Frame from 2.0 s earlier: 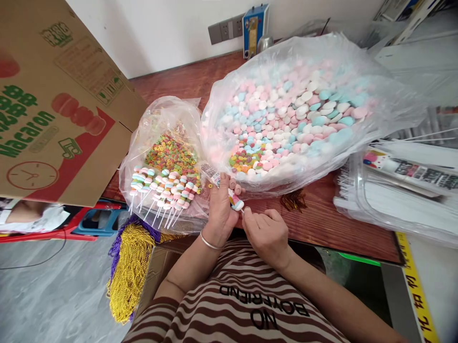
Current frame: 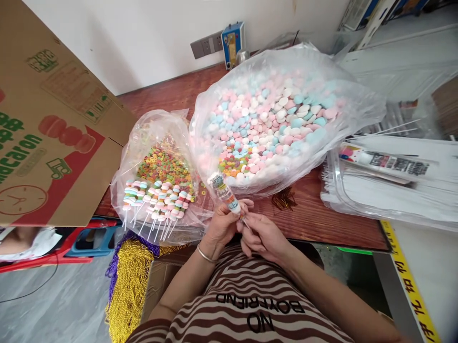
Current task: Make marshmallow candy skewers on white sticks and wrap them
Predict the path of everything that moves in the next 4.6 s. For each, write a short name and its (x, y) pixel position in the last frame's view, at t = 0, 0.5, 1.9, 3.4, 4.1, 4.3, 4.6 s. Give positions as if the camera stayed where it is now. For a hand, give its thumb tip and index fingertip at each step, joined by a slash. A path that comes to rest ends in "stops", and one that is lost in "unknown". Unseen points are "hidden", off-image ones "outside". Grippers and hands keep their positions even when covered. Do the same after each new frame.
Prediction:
marshmallow candy skewer: (228, 197) (223, 205) (259, 210) (252, 193) (249, 191) (253, 192) (238, 244)
clear printed candy wrapper: (225, 193) (220, 202) (261, 210) (254, 190) (249, 187) (254, 189) (236, 246)
gold twist tie: hidden hidden (285, 206) (252, 207) (248, 208) (250, 209) (249, 234)
left hand: (243, 214)/(241, 217) (244, 225)/(242, 222) (240, 216)/(245, 216) (253, 207)/(246, 211) (249, 205)/(243, 205) (250, 208)/(247, 206) (251, 224)/(247, 220)
right hand: (242, 216)/(241, 230) (240, 225)/(242, 237) (293, 202)/(290, 203) (255, 206)/(256, 208) (252, 212)/(242, 209) (255, 210)/(251, 217) (248, 231)/(252, 241)

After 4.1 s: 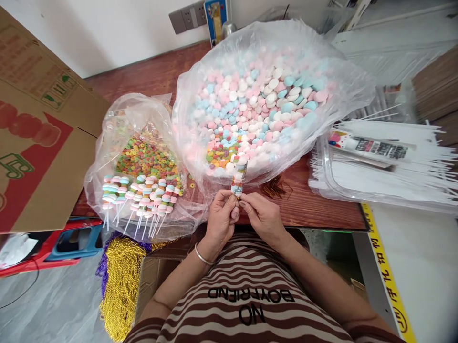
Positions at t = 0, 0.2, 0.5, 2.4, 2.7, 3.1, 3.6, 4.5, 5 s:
marshmallow candy skewer: (238, 181) (243, 182) (229, 237) hidden hidden hidden hidden hidden hidden
clear printed candy wrapper: (239, 177) (244, 179) (227, 239) hidden hidden hidden hidden hidden hidden
gold twist tie: (238, 199) (240, 200) (239, 226) hidden hidden hidden hidden hidden hidden
clear printed candy wrapper: (371, 148) (371, 148) (371, 148) (371, 148) (325, 138) (307, 151) (238, 190) (219, 196) (215, 198)
left hand: (239, 196)/(233, 196) (240, 199)/(237, 197) (241, 216)/(238, 212) (217, 242)/(209, 250) (239, 246)/(244, 236) (280, 260)/(307, 220) (189, 200)/(185, 168) (220, 186)/(215, 193) unknown
right hand: (243, 203)/(232, 200) (245, 201)/(241, 207) (239, 223)/(243, 232) (343, 142)/(335, 145) (335, 138)/(343, 148) (332, 151)/(321, 155) (256, 187)/(261, 188) (228, 193)/(236, 203) (231, 190)/(236, 201)

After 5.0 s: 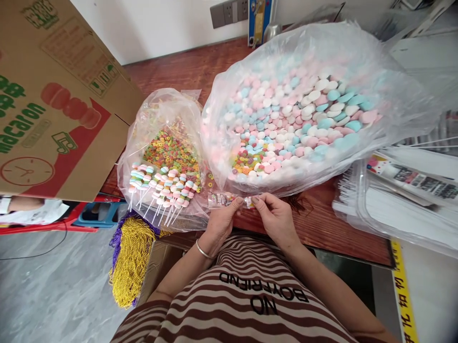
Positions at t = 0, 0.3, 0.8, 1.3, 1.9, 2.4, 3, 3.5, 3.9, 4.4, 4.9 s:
clear printed candy wrapper: (231, 201) (228, 198) (227, 199) (216, 199) (129, 228) (118, 237) (158, 207) (169, 200) (175, 200) (185, 194) (184, 192)
marshmallow candy skewer: hidden hidden hidden hidden hidden (152, 186) (189, 206) (215, 203) (218, 208) (220, 202) (215, 203)
right hand: (252, 199)/(255, 210) (259, 204)/(257, 194) (244, 212)/(236, 207) (235, 213)/(229, 200) (185, 204)/(182, 206) (144, 201)/(150, 203) (217, 222)/(214, 222) (251, 223)/(244, 218) (254, 221)/(252, 226) (250, 221)/(250, 226) (243, 220)/(243, 224)

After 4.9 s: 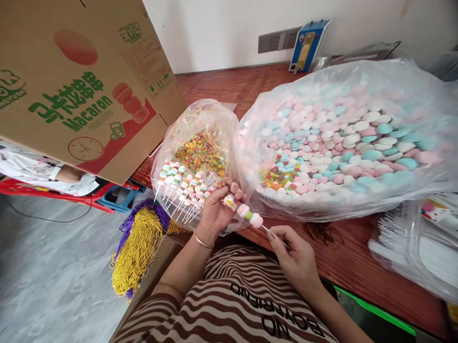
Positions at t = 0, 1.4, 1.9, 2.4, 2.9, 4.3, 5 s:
clear printed candy wrapper: (223, 192) (240, 186) (248, 171) (229, 178) (233, 186) (255, 180) (250, 186)
marshmallow candy skewer: (244, 211) (253, 201) (256, 197) (243, 203) (246, 202) (261, 194) (254, 191)
left hand: (230, 186)/(228, 185) (248, 178)/(251, 190) (257, 190)/(269, 189) (207, 169)/(228, 162) (233, 164)/(239, 168) (265, 195)/(278, 193) (259, 176)/(265, 178)
right hand: (269, 234)/(267, 238) (264, 225)/(261, 228) (260, 218)/(258, 226) (258, 223)/(252, 230) (260, 225)/(256, 225) (273, 215)/(265, 223) (267, 223)/(260, 222)

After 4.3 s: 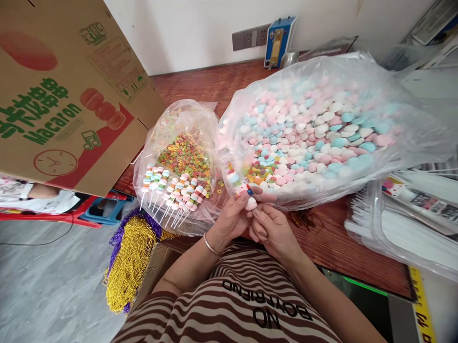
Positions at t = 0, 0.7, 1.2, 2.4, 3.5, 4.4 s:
clear printed candy wrapper: (234, 177) (230, 184) (233, 190) (249, 191) (263, 187) hidden
marshmallow candy skewer: (242, 191) (234, 189) (236, 193) (252, 195) (263, 191) hidden
left hand: (243, 191)/(257, 188) (236, 173)/(243, 174) (237, 177)/(241, 179) (257, 206)/(262, 206) (266, 211)/(262, 212) (266, 224)/(271, 225)
right hand: (253, 210)/(248, 218) (250, 218)/(245, 218) (252, 217)/(248, 223) (268, 216)/(261, 210) (320, 225)/(314, 222) (277, 219)/(268, 216)

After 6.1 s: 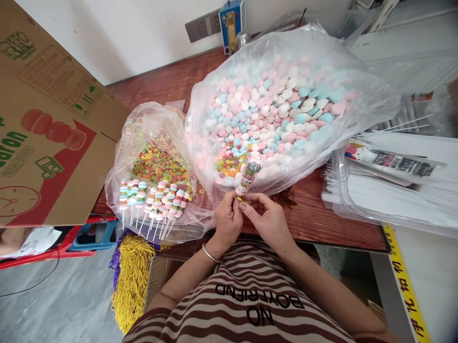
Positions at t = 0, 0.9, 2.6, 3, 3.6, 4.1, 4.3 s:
clear printed candy wrapper: (248, 178) (246, 227) hidden hidden hidden hidden hidden
marshmallow candy skewer: (245, 182) (247, 223) hidden hidden hidden hidden hidden
gold twist tie: (240, 199) (252, 196) hidden hidden hidden hidden hidden
clear printed candy wrapper: (390, 161) (390, 161) (390, 161) (364, 146) (252, 207) (203, 215) (206, 223)
left hand: (237, 200)/(243, 196) (213, 257)/(222, 252) unknown
right hand: (240, 204)/(240, 198) (255, 204)/(252, 210) (369, 162)/(360, 168) (362, 152)/(358, 161) (260, 215)/(265, 211) (226, 213)/(225, 212) (220, 219)/(217, 217)

